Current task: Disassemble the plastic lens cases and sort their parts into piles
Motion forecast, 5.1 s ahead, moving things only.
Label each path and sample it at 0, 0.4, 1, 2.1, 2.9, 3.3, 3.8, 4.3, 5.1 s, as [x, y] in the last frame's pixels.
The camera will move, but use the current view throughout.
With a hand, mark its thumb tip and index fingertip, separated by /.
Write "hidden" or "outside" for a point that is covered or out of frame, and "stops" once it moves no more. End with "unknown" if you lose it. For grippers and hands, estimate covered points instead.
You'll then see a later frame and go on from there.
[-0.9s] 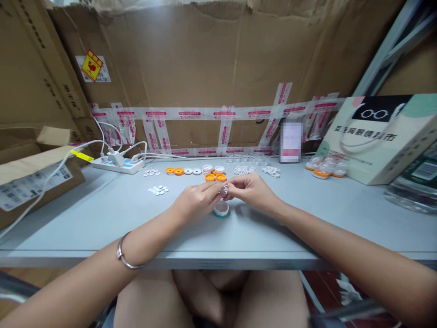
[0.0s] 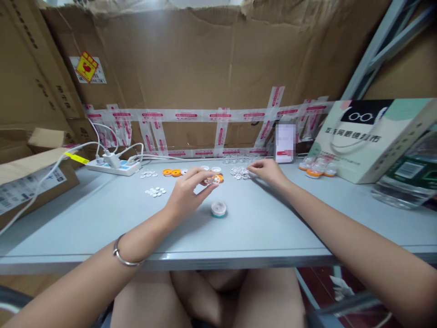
white round case cap: [218, 208] [218, 208] [218, 208] [216, 205] [205, 175] stops
white lens basket holder: [249, 169] [233, 171] [264, 167] hidden hidden hidden hidden hidden hidden
left hand: [216, 184]/[220, 177] [221, 191]/[216, 180] [221, 193]/[222, 187] [221, 217]/[212, 207] [220, 218]/[213, 207] [221, 222]/[213, 207] [222, 222]/[209, 207] [217, 211]/[215, 208] [211, 205]/[216, 208]
right hand: [248, 168]/[249, 171] [234, 164]/[233, 172] [260, 166]/[261, 165] [216, 212]/[217, 203] [205, 180]/[204, 169] [217, 207]/[216, 195] [215, 217]/[218, 210] stops

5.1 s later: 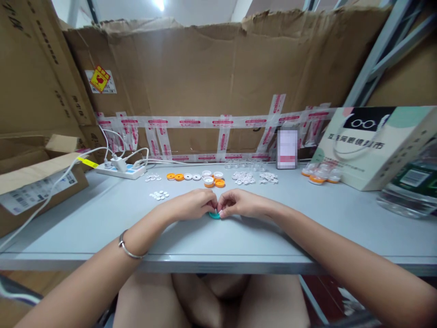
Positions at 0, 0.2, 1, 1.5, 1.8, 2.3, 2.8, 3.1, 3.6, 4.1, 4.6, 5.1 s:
small white gear: hidden hidden [214, 194] [217, 200] [194, 198] [162, 195] hidden hidden hidden hidden hidden hidden
left hand: [213, 209]/[217, 213] [212, 210]/[215, 215] [214, 196]/[215, 199] [219, 200]/[218, 202] [211, 195]/[209, 196] [159, 192]/[161, 195] [169, 186]/[169, 191] [210, 207]/[211, 209] [216, 210]/[212, 212] [217, 208]/[212, 213] [217, 207]/[213, 211] [175, 181]/[177, 183]
right hand: [218, 218]/[220, 214] [220, 218]/[220, 215] [218, 205]/[220, 204] [217, 200]/[220, 198] [217, 197]/[221, 196] [217, 194]/[221, 195] [217, 200]/[220, 201] [218, 219]/[215, 208] stops

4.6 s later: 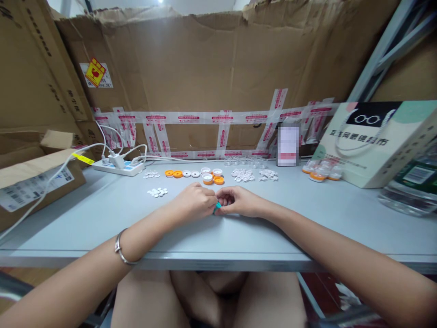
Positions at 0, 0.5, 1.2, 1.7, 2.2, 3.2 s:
teal plastic disc: [218, 207] [213, 207] [214, 207] [215, 205] [215, 202] [182, 167]
left hand: [214, 204]/[210, 209] [172, 178]/[174, 180] [144, 183]/[143, 186] [154, 187]/[154, 189] [162, 191]/[160, 193] [179, 170]/[181, 172]
right hand: [214, 216]/[215, 206] [214, 215]/[213, 205] [213, 214]/[212, 205] [215, 212]/[213, 201] [215, 211]/[213, 199] [215, 190]/[216, 185]

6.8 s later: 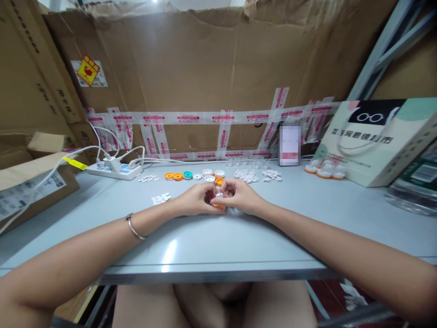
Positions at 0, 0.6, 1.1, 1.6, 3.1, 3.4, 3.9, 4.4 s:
clear lens case cup: [220, 193] [219, 196] [220, 196] [220, 197] [220, 197] [245, 155] [248, 160] hidden
left hand: [224, 213]/[215, 202] [221, 214]/[220, 194] [221, 214]/[223, 190] [222, 214]/[224, 190] [221, 215]/[224, 191] [221, 215]/[223, 187] [220, 215]/[223, 187] [221, 215]/[222, 190]
right hand: [212, 204]/[222, 195] [217, 208]/[217, 190] [216, 208]/[213, 186] [218, 205]/[215, 191] [218, 201]/[216, 193] [241, 157]/[245, 147] [241, 164]/[245, 159] [222, 181]/[223, 181]

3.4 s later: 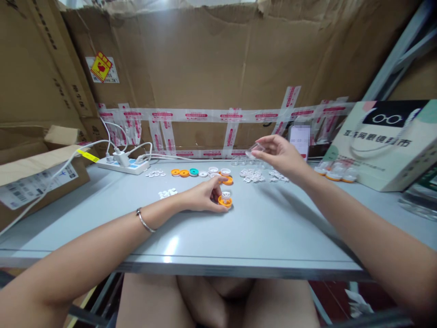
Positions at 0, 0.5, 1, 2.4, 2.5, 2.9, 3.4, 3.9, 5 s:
white lens basket holder: [226, 195] [226, 194] [225, 195] [233, 176] [231, 177] [229, 179] [232, 184] [232, 185] [223, 178]
left hand: [227, 211]/[230, 183] [227, 211]/[230, 184] [227, 211]/[229, 186] [233, 183]/[237, 179] [232, 183]/[237, 178] [229, 183]/[232, 179] [230, 185]/[234, 183] [232, 186]/[235, 181] [227, 182]/[231, 176]
right hand: [250, 154]/[254, 145] [247, 163]/[252, 157] [229, 177]/[230, 178] [235, 178]/[242, 173] [234, 180]/[241, 174] [231, 178]/[227, 179] [229, 182]/[228, 184] [229, 181]/[234, 186] [250, 162]/[256, 167]

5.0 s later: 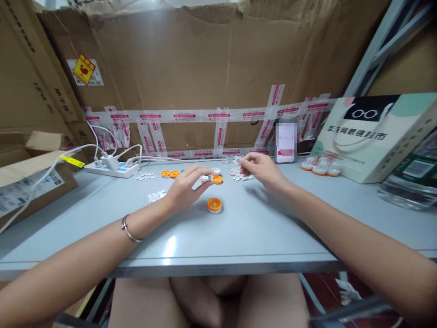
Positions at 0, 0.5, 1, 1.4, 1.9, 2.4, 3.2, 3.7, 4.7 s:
white lens basket holder: [207, 179] [205, 179] [210, 174] [215, 176] [215, 177] [218, 182] [215, 182] [232, 166] [230, 161]
small white basket lid: [238, 160] [245, 169] hidden hidden hidden hidden hidden hidden hidden
right hand: [235, 162]/[241, 166] [245, 169]/[244, 170] [243, 152]/[241, 154] [214, 182]/[212, 179] [216, 178]/[217, 180] [216, 181]/[216, 180] [215, 179]/[216, 182] [233, 164]/[233, 165] [232, 164]/[231, 164]

